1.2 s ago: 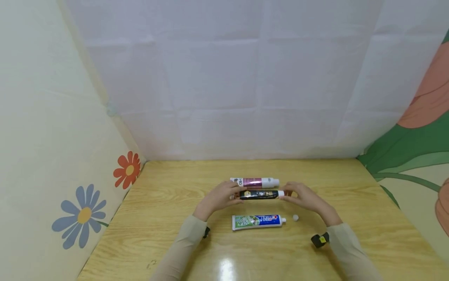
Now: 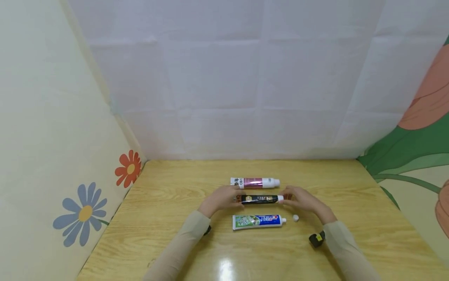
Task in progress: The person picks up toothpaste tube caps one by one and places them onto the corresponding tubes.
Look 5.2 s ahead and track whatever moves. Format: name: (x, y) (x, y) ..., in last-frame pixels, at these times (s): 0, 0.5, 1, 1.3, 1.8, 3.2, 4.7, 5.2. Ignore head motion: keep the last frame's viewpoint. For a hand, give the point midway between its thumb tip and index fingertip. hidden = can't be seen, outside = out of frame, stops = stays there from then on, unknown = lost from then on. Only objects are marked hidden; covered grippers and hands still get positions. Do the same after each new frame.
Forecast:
left hand: (238, 202) (236, 203) (236, 204) (236, 204) (238, 203) (250, 215) (255, 223) (254, 222)
right hand: (271, 201) (271, 203) (271, 203) (271, 203) (273, 202) (286, 215) stops

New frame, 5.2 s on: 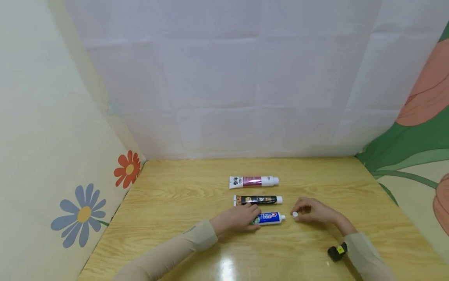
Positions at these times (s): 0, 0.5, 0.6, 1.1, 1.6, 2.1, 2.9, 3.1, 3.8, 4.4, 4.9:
blue and green toothpaste tube: (257, 219) (257, 218) (257, 217) (257, 212) (256, 205) (254, 199) (255, 193) (254, 192) (254, 185) (253, 181) (252, 178)
small white toothpaste cap: (295, 214) (296, 211) (296, 209) (293, 203) (291, 197) (290, 193) (288, 187) (288, 186) (288, 179) (288, 177) (287, 173)
left hand: (254, 220) (253, 218) (253, 218) (252, 213) (251, 205) (250, 199) (250, 194) (249, 193) (248, 187) (247, 183) (245, 179)
right hand: (286, 215) (287, 213) (287, 212) (284, 205) (282, 199) (281, 196) (280, 189) (280, 188) (278, 179) (280, 178) (278, 175)

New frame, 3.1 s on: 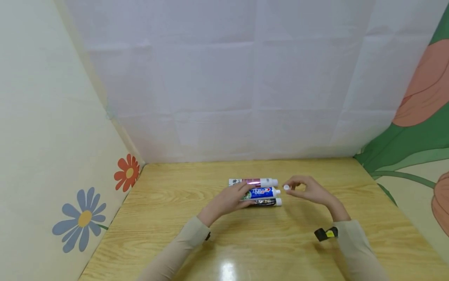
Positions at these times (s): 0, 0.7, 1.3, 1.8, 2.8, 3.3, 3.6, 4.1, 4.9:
blue and green toothpaste tube: (253, 194) (252, 187) (251, 183) (250, 180) stops
small white toothpaste cap: (286, 187) (286, 181) (285, 179) (284, 175) (282, 174) (281, 176) stops
left hand: (247, 195) (246, 189) (245, 185) (243, 182) stops
right hand: (278, 190) (276, 181) (278, 180) (276, 177) (273, 176) (273, 177) stops

